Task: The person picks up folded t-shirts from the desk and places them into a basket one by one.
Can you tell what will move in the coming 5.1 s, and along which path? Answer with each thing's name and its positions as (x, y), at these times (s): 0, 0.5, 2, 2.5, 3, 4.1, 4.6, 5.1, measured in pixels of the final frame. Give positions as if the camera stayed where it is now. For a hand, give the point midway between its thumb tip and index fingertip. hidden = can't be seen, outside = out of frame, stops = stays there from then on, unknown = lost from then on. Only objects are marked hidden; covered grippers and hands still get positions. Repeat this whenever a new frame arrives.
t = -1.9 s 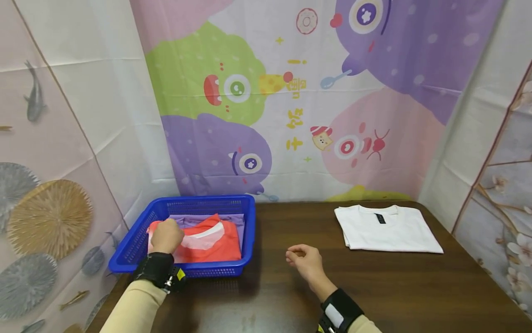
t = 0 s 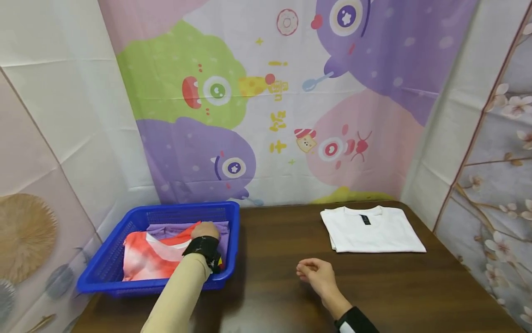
red and pink folded t-shirt: (170, 253) (174, 253) (187, 254) (187, 256) hidden (183, 259) stops
right hand: (295, 260) (291, 262) (283, 265) (282, 267) (291, 267) (334, 259) (381, 257) (386, 263)

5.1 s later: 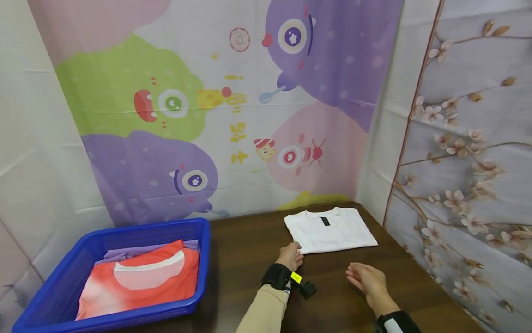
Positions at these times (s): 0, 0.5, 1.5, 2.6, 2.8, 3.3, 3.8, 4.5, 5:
white folded t-shirt: (330, 231) (330, 230) (318, 243) (308, 254) (308, 255) (300, 269) (298, 277) (289, 288) (268, 306)
left hand: (291, 244) (298, 243) (286, 261) (270, 268) (269, 269) (259, 284) (253, 280) (241, 288) (218, 306)
right hand: (344, 259) (342, 262) (327, 271) (347, 260) (350, 263) (343, 278) (340, 272) (329, 279) (315, 300)

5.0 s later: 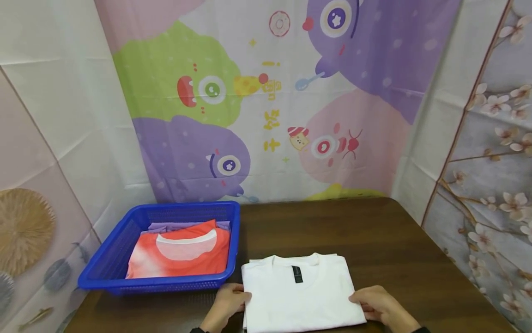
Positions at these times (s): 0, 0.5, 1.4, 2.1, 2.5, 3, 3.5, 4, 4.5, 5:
white folded t-shirt: (300, 292) (299, 294) (301, 293) (292, 286) (271, 278) (251, 268) (228, 260) (208, 248) (186, 237) (166, 229)
left hand: (247, 286) (249, 281) (254, 274) (242, 267) (220, 258) (198, 250) (176, 245) (155, 235) (131, 224) (109, 219)
right hand: (342, 292) (335, 275) (334, 275) (329, 269) (312, 260) (294, 249) (276, 241) (260, 234) (241, 224) (223, 221)

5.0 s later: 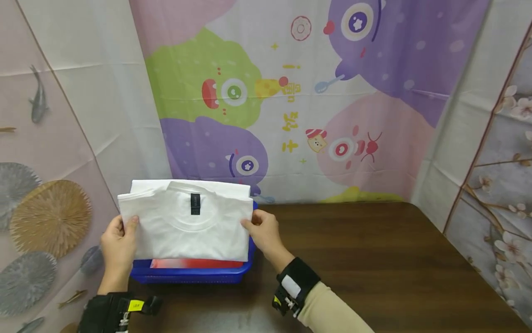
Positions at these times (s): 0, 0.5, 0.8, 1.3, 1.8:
white folded t-shirt: (190, 223) (189, 234) (191, 237) (196, 239) (199, 241)
left hand: (139, 211) (141, 225) (144, 231) (153, 229) (158, 229)
right hand: (242, 218) (236, 231) (236, 235) (241, 234) (254, 237)

